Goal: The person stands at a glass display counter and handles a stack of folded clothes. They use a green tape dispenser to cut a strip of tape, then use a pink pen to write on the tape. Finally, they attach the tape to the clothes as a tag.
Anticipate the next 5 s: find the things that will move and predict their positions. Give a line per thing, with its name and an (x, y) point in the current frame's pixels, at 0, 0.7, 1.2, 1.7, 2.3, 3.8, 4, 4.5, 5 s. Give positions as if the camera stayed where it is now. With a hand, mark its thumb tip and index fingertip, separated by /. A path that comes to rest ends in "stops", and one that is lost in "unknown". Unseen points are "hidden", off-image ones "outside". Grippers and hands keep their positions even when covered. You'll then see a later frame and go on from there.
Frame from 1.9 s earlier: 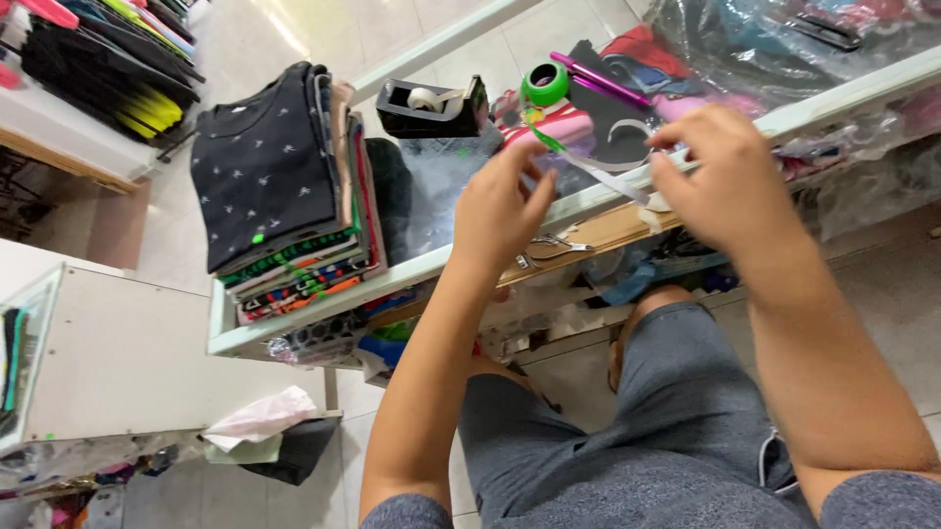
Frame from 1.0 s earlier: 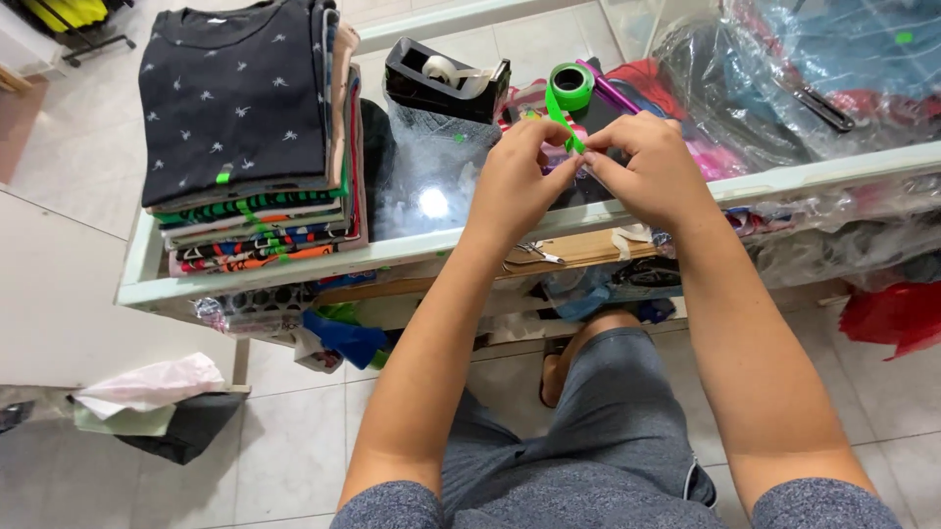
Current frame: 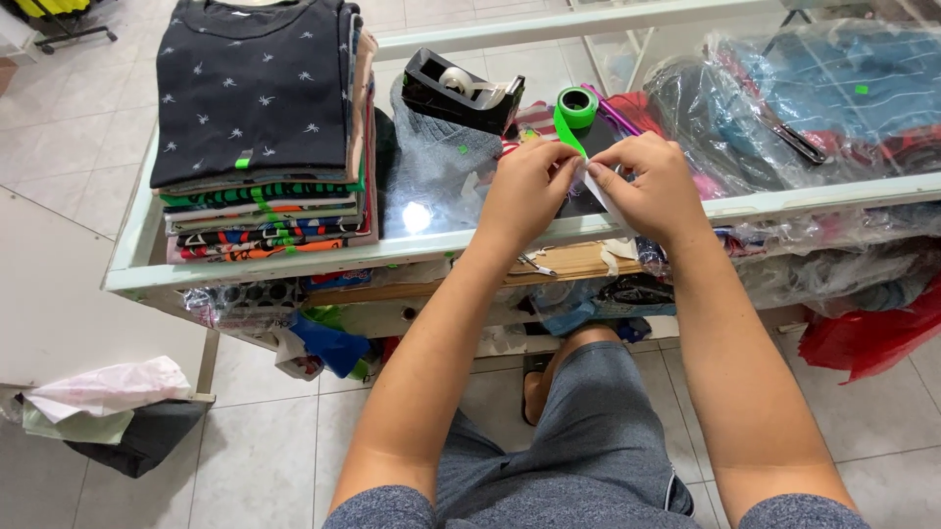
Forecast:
small green label sticker: (584, 157) (589, 167) (589, 164) (583, 160) (474, 135) (481, 146) stops
left hand: (575, 160)/(581, 155) (584, 169)/(587, 162) (581, 156)/(593, 168) (577, 159)/(580, 163) (470, 145)/(477, 144) (472, 154)/(484, 160) (475, 154)/(484, 160) (481, 153)/(483, 151) (482, 154)/(484, 150)
right hand: (592, 166)/(587, 162) (599, 169)/(598, 163) (604, 161)/(595, 161) (602, 159)/(598, 154) (497, 49)/(516, 69) (520, 73)/(526, 90) (531, 73)/(530, 95) (539, 81)/(532, 93) (535, 95)/(535, 111)

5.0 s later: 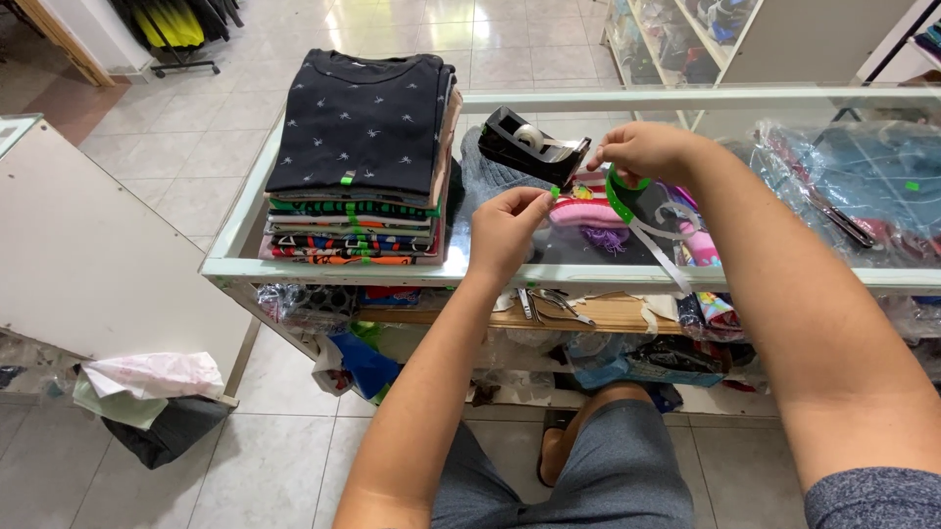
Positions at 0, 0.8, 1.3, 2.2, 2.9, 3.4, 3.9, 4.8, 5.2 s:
piece of clear tape: (587, 153) (587, 152) (575, 175) (566, 179) stops
right hand: (600, 156)/(598, 169) (593, 171)/(591, 169) (590, 181)/(585, 190) (578, 186)/(576, 189) stops

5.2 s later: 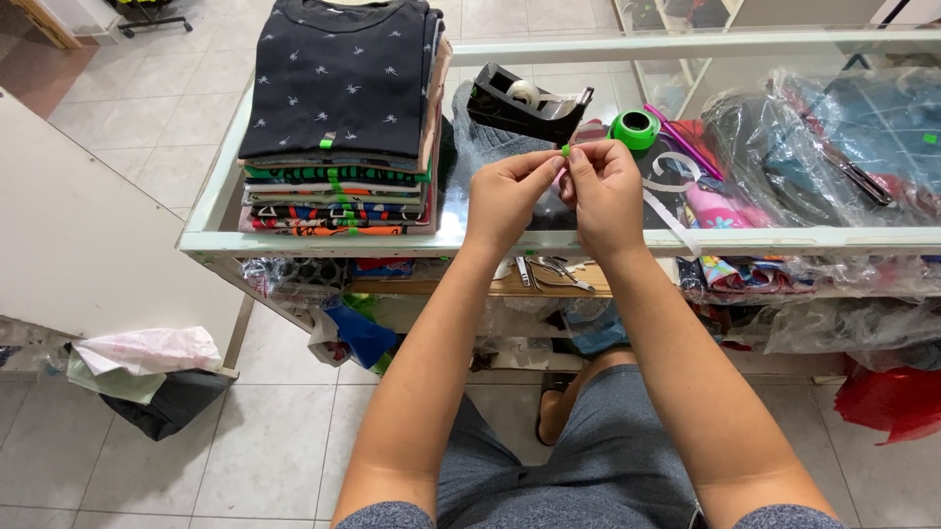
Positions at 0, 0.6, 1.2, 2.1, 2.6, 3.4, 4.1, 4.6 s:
small green label sticker: (566, 150) (566, 152) (567, 153) (564, 152) (557, 155) (353, 210) (316, 171) (314, 157)
piece of clear tape: (569, 141) (568, 143) (568, 142) (564, 144) (557, 147) (352, 203) (315, 164) (313, 148)
left hand: (563, 158)/(562, 148) (563, 160)/(562, 150) (563, 163)/(562, 151) (559, 158)/(560, 151) (550, 159)/(552, 156) (349, 212)/(358, 213) (307, 170)/(322, 186) (307, 155)/(314, 178)
right hand: (574, 146)/(573, 148) (577, 150)/(574, 151) (573, 152)/(573, 153) (573, 150)/(568, 152) (573, 161)/(564, 160) (489, 184)/(495, 186) (346, 122)/(344, 115) (366, 115)/(341, 114)

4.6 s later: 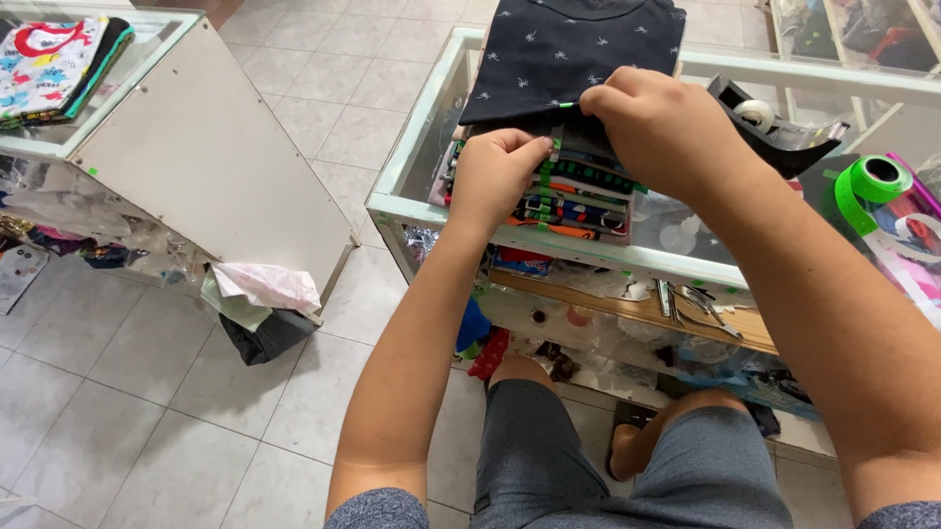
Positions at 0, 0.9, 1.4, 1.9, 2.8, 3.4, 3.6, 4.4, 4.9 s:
left hand: (549, 143)/(548, 167) (554, 145)/(551, 173) (550, 146)/(545, 172) (548, 150)/(545, 176) (551, 152)/(547, 176) (550, 154)/(544, 179) (548, 154)/(539, 179) (544, 146)/(543, 154) (552, 130)/(556, 131)
right hand: (618, 111)/(592, 106) (616, 133)/(577, 121) (626, 124)/(568, 111) (605, 127)/(557, 130) (609, 141)/(568, 134) (604, 155)/(571, 133) (576, 155)/(572, 138) (576, 140)/(581, 135) (575, 138)/(580, 129)

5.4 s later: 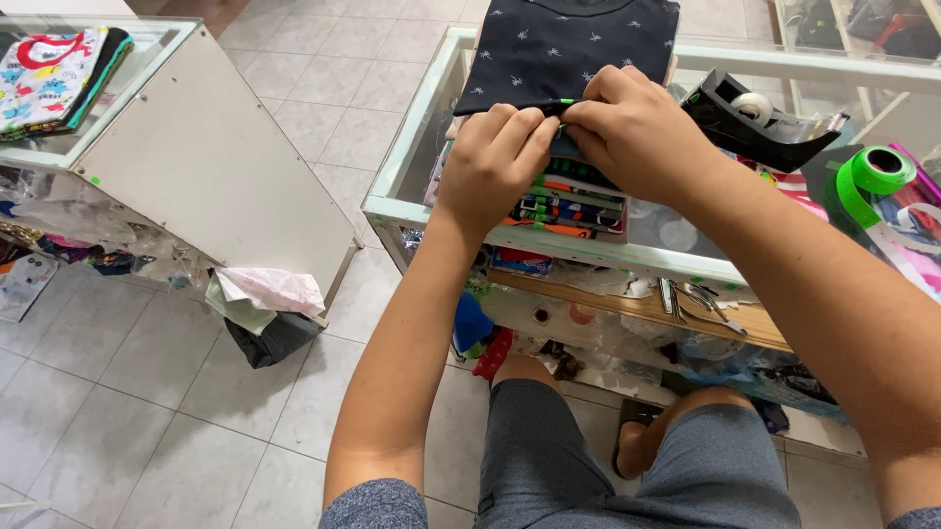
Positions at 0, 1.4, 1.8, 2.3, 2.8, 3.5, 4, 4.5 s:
left hand: (542, 125)/(553, 121) (541, 122)/(557, 113) (541, 119)/(560, 114) (548, 119)/(560, 108) (549, 120)/(559, 112) (559, 121)/(548, 120) (550, 136)/(547, 121) (551, 135)/(542, 145)
right hand: (569, 125)/(569, 121) (569, 117)/(563, 119) (571, 117)/(564, 121) (573, 107)/(563, 117) (569, 105)/(562, 120) (567, 120)/(563, 126) (592, 124)/(582, 133) (597, 168)/(600, 150)

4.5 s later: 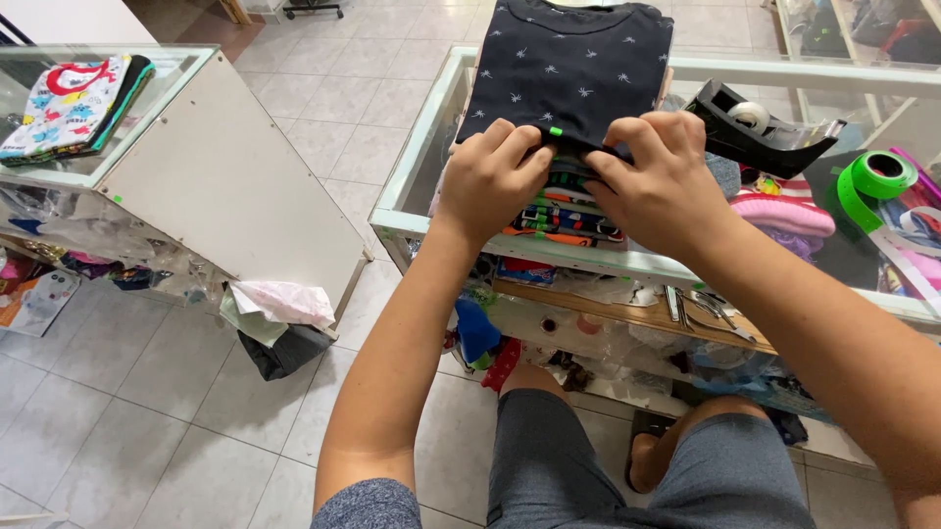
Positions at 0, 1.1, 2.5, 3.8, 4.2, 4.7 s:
folded black palm-print T-shirt: (568, 71) (777, 146) stops
left hand: (548, 148)/(539, 157) (580, 181)/(590, 135) (904, 240)/(894, 223) (896, 224)/(893, 235) (892, 226)/(890, 232) (906, 233)/(915, 233)
right hand: (594, 178)/(596, 161) (754, 250)/(753, 247) (911, 237)/(904, 233) (916, 234)/(917, 226) (916, 242)/(937, 227) (925, 236)/(915, 239)

